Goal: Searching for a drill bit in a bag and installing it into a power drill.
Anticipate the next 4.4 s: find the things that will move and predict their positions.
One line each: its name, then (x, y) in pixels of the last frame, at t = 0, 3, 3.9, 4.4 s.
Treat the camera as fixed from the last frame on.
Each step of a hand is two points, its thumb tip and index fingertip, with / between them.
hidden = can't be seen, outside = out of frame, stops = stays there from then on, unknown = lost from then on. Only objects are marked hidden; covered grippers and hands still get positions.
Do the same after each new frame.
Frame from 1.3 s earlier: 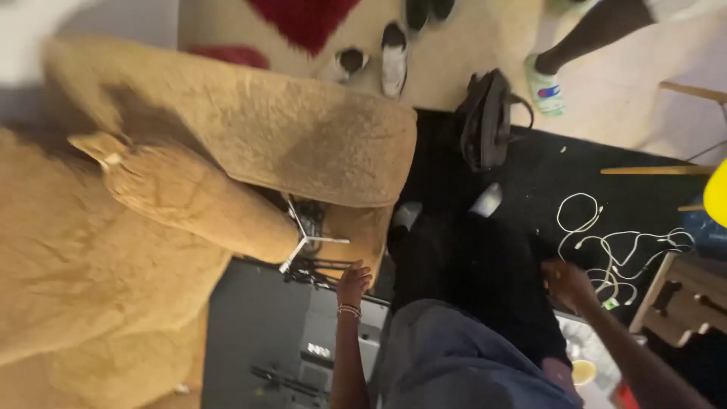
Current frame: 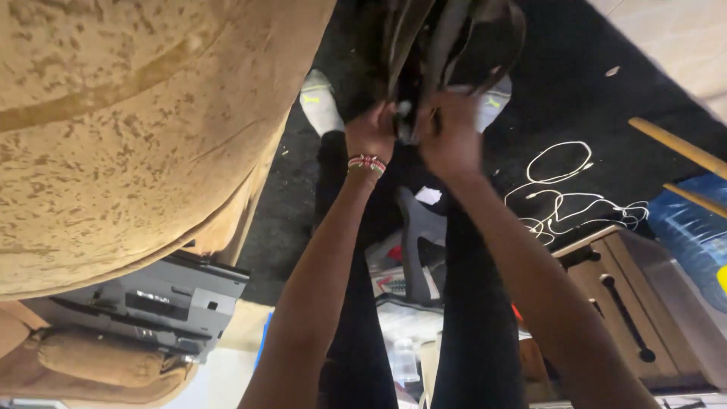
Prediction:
dark zippered tool bag: (437, 57) (425, 33) (432, 53) (400, 51)
blue-grey power drill: hidden (300, 307) (368, 153) (346, 143)
right hand: (427, 114)/(430, 103) (312, 278)/(311, 270) (454, 122)/(456, 114) (411, 118)/(415, 118)

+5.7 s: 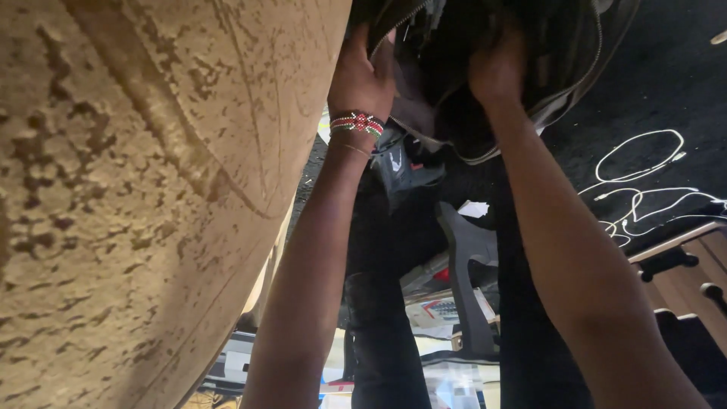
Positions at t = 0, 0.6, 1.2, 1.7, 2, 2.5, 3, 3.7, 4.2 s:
dark zippered tool bag: (488, 68) (491, 71) (493, 72) (492, 93) (492, 81) (508, 85) (507, 92) (501, 91) (512, 87)
metal chuck key: hidden hidden hidden hidden hidden hidden hidden (430, 57) (476, 43)
left hand: (392, 36)/(376, 30) (383, 54)/(365, 9) (410, 45)/(391, 30) (409, 58)/(393, 34) (414, 67)/(410, 43) (416, 58)/(408, 16) (444, 48)/(428, 21) (414, 49)/(414, 30) (417, 47)/(420, 18)
right hand: (476, 44)/(484, 20) (528, 67)/(532, 56) (455, 77)/(481, 42) (511, 86)/(552, 55) (443, 64)/(449, 47) (533, 47)/(537, 25) (506, 57)/(510, 33) (429, 66)/(425, 38) (464, 66)/(463, 32)

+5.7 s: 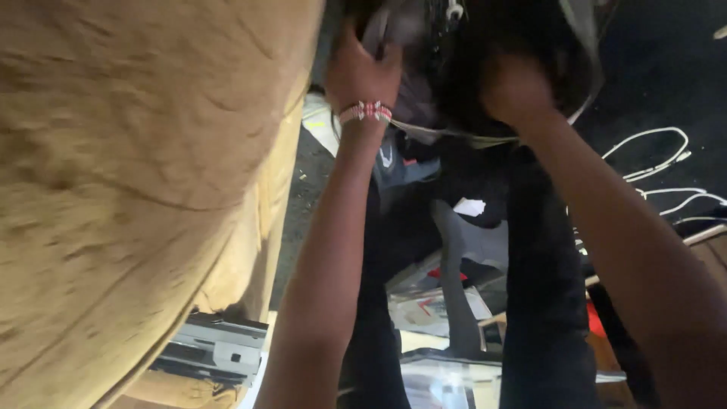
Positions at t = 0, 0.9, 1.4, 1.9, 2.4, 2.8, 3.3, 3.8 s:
dark zippered tool bag: (477, 62) (502, 71) (490, 75) (466, 74) (476, 68) (450, 70) (455, 59) (447, 64)
left hand: (388, 52)/(349, 21) (408, 44)/(389, 71) (388, 33)/(370, 46) (384, 27)/(358, 22) (505, 89)/(507, 84) (421, 92)/(417, 68) (481, 77)/(472, 45) (405, 52)/(385, 25)
right hand: (488, 75)/(488, 66) (482, 33)/(492, 33) (464, 39)/(478, 20) (485, 56)/(495, 34) (548, 87)/(576, 30) (501, 75)/(503, 59) (487, 61)/(519, 52) (516, 91)/(521, 80)

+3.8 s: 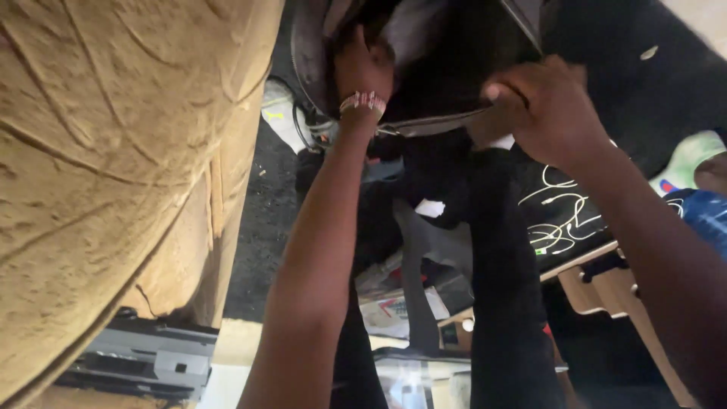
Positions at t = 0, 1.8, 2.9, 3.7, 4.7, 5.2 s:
dark zippered tool bag: (426, 62) (405, 50) stops
blue ballpoint pen: hidden (446, 61) (453, 170) (509, 164) (441, 196) (489, 152)
left hand: (379, 53)/(359, 24) (409, 62)/(400, 38) (449, 129)/(459, 103) (457, 203)/(455, 252) (454, 234)/(445, 250) (460, 255)/(463, 277)
right hand: (490, 94)/(494, 84) (467, 68)/(454, 67) (456, 184)/(439, 174) (508, 159)/(482, 176) (450, 173)/(438, 200) (502, 149)/(489, 162)

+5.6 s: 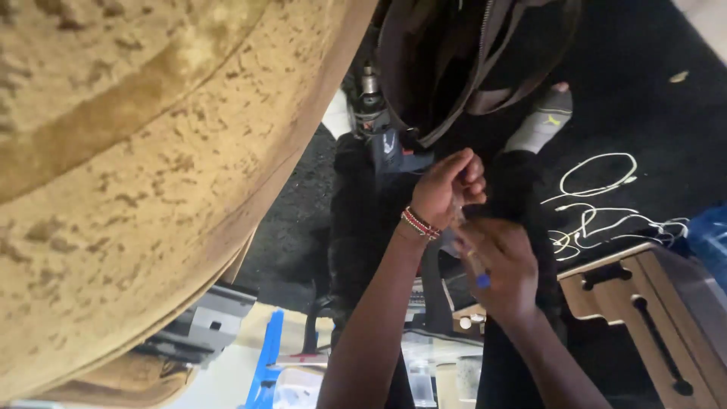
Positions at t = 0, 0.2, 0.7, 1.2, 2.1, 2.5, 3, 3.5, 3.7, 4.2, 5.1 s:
dark zippered tool bag: (454, 62) (454, 62) (454, 62) (454, 62) (454, 62) (454, 62) (480, 44) (474, 47) (470, 47) (491, 39) (463, 55)
blue ballpoint pen: (471, 257) (511, 296) (488, 212) (465, 207) (446, 207) (435, 34) (546, 44) (503, 49) (474, 95) hidden hidden
silver drill bit: hidden (434, 218) (430, 240) (445, 250) (430, 254) hidden hidden hidden hidden hidden (403, 198)
left hand: (466, 149)/(473, 169) (430, 135)/(436, 143) (416, 152)/(452, 163) (425, 154)/(457, 155) (431, 161)/(442, 167) (404, 70)/(374, 74) (428, 97)/(422, 118) (444, 87)/(386, 78) (417, 66)/(386, 82) (395, 71)/(389, 127) (389, 152)/(405, 152)
right hand: (452, 247)/(456, 229) (493, 281)/(491, 273) (492, 225)/(495, 208) (469, 228)/(469, 201) (462, 222)/(454, 209) (427, 62)/(423, 63) (527, 65)/(534, 70) (480, 75)/(471, 83) (471, 95)/(479, 101) (521, 66)/(531, 62) (404, 203)/(403, 194)

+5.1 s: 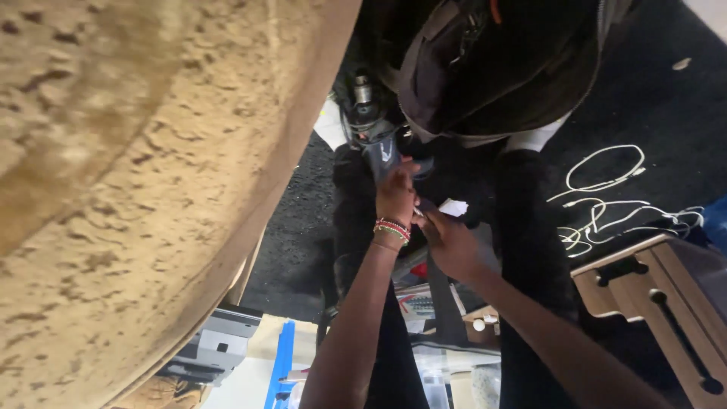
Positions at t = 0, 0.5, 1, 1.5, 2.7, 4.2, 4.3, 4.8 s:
dark zippered tool bag: (500, 68) (500, 68) (497, 86) (497, 76) (490, 61) (657, 249) stops
blue-grey power drill: (377, 142) (377, 142) (377, 142) (377, 142) (377, 142) outside outside outside
silver drill bit: (418, 211) (459, 170) hidden hidden hidden hidden hidden hidden
metal chuck key: hidden hidden hidden (463, 34) (326, 110) (349, 324) hidden hidden
left hand: (400, 164)/(416, 164) (373, 116)/(376, 115) (403, 96)/(359, 72) (394, 80)/(385, 61) (349, 105)/(346, 97) (390, 339)/(402, 294) outside/(390, 359) outside
right hand: (422, 218)/(419, 208) (463, 199)/(450, 200) (425, 76)/(444, 64) (502, 54)/(513, 28) (422, 61)/(424, 63) outside/(431, 388) outside outside

